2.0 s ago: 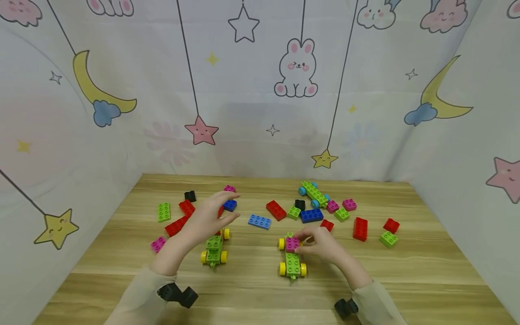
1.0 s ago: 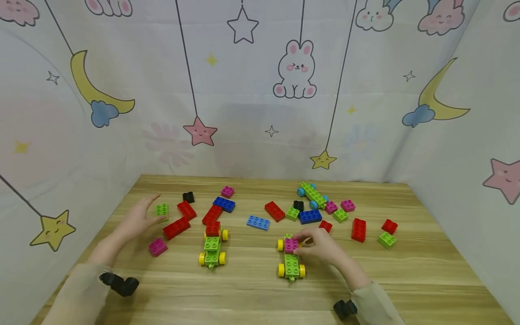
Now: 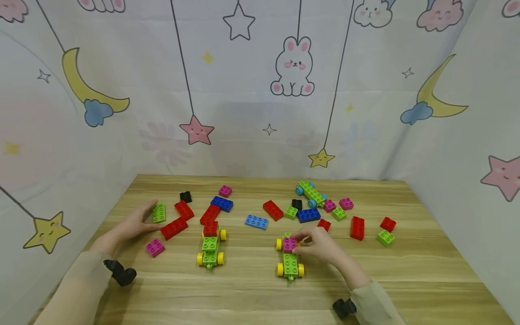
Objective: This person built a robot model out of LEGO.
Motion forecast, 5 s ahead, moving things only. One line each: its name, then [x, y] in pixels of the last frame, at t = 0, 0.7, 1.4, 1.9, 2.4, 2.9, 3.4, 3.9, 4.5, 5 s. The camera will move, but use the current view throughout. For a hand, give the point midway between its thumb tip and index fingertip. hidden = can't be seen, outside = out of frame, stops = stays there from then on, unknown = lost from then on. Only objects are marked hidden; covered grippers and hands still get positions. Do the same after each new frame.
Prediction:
lime green flat 2x4 plate: [158, 213] [159, 213] [157, 213] [155, 210] [173, 196] [212, 196] [255, 210] [281, 223] [290, 236] [289, 239]
left hand: [159, 212] [160, 211] [159, 214] [159, 208] [175, 196] [213, 196] [255, 210] [280, 222] [289, 234] [289, 236]

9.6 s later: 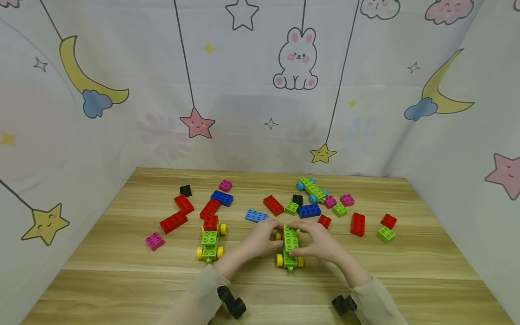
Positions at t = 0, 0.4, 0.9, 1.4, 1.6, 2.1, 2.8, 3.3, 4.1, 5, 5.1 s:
right hand: [282, 237] [282, 237] [282, 237] [281, 237] [281, 237] [281, 237] [281, 237] [282, 237] [315, 214] [321, 220] [321, 220]

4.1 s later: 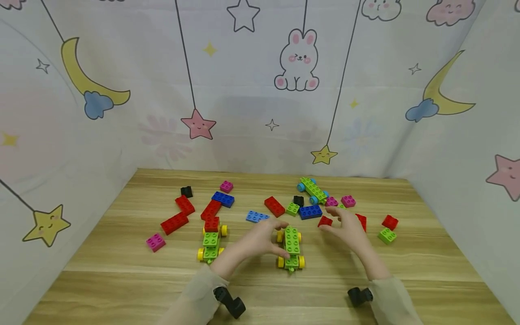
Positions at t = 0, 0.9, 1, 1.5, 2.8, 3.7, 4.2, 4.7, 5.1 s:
small red square brick: [325, 222] [325, 222] [325, 222] [325, 225] [325, 230] [322, 227] [307, 224] [296, 228] [294, 229]
right hand: [317, 215] [322, 221] [322, 221] [322, 222] [321, 229] [315, 224] [301, 222] [290, 226] [288, 228]

